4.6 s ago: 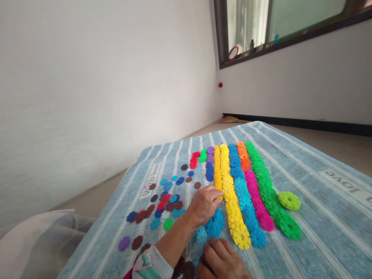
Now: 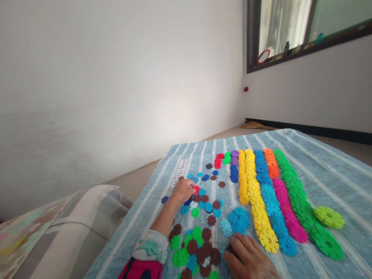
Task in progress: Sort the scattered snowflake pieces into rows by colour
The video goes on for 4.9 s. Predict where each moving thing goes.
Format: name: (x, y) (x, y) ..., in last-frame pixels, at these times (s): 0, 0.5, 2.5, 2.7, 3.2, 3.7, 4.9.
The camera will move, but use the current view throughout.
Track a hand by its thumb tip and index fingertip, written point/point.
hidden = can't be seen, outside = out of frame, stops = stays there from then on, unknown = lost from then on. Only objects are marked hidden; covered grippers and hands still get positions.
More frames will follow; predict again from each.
red snowflake pieces: (196, 189) (195, 189) hidden hidden hidden (173, 201) (197, 177)
left hand: (193, 191)/(196, 191) (194, 192)/(196, 190) (197, 171)/(199, 171) (175, 186)/(178, 188) (168, 199)/(170, 200) (172, 204)/(173, 203) (197, 177)/(195, 179)
right hand: (232, 256)/(225, 256) (230, 253)/(226, 254) (225, 247)/(226, 252) (229, 252)/(225, 256) (232, 257)/(226, 259) (233, 260)/(225, 259) (229, 247)/(226, 252)

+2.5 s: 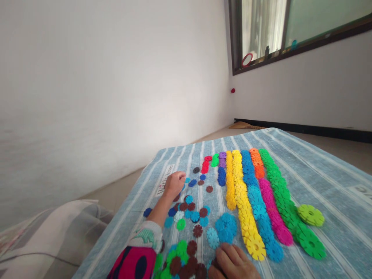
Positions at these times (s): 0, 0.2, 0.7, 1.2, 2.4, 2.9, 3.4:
red snowflake pieces: hidden hidden hidden (157, 215) (183, 185) (205, 168) (205, 169)
left hand: (184, 178)/(187, 177) (160, 196)/(164, 198) (152, 212)/(155, 212) (156, 217)/(158, 216) (183, 185)/(181, 187) (202, 170)/(204, 169) (187, 179)/(188, 179)
right hand: (212, 263)/(214, 268) (216, 270)/(213, 274) (220, 275)/(214, 277) outside/(212, 278) (216, 263)/(213, 269) (211, 261)/(212, 268) (215, 260)/(214, 270)

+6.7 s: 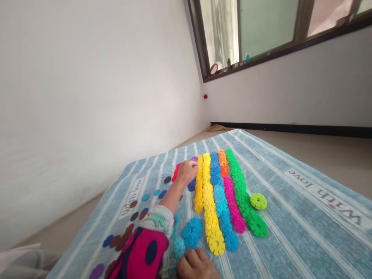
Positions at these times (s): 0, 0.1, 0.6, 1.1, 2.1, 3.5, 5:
dark blue snowflake pieces: (108, 241) (108, 241) (108, 241) (108, 241) (112, 258) (116, 254) hidden
left hand: (197, 168)/(199, 170) (187, 178)/(190, 180) (105, 250)/(112, 247) (107, 258)/(112, 250) (116, 256)/(122, 243) (117, 256)/(124, 248) (120, 248)/(120, 245)

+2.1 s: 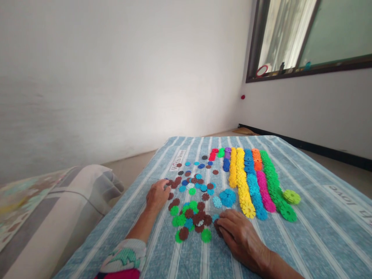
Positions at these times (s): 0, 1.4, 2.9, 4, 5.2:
dark blue snowflake pieces: (166, 187) (168, 186) hidden (183, 181) (184, 181)
left hand: (168, 187)/(170, 182) (168, 187)/(172, 185) (168, 184)/(167, 183) (182, 181)/(182, 182) (184, 184)/(183, 184)
right hand: (221, 225)/(217, 231) (222, 235)/(216, 239) (220, 231)/(217, 238) stops

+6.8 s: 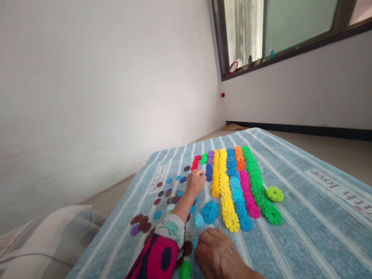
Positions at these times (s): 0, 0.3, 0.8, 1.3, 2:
left hand: (204, 177)/(206, 175) (186, 190)/(189, 191) (156, 205)/(159, 205) (145, 208)/(147, 209) (138, 236)/(134, 234)
right hand: (198, 256)/(202, 260) (202, 258)/(202, 267) (202, 261)/(202, 273) (202, 263)/(202, 274) (201, 260)/(202, 272)

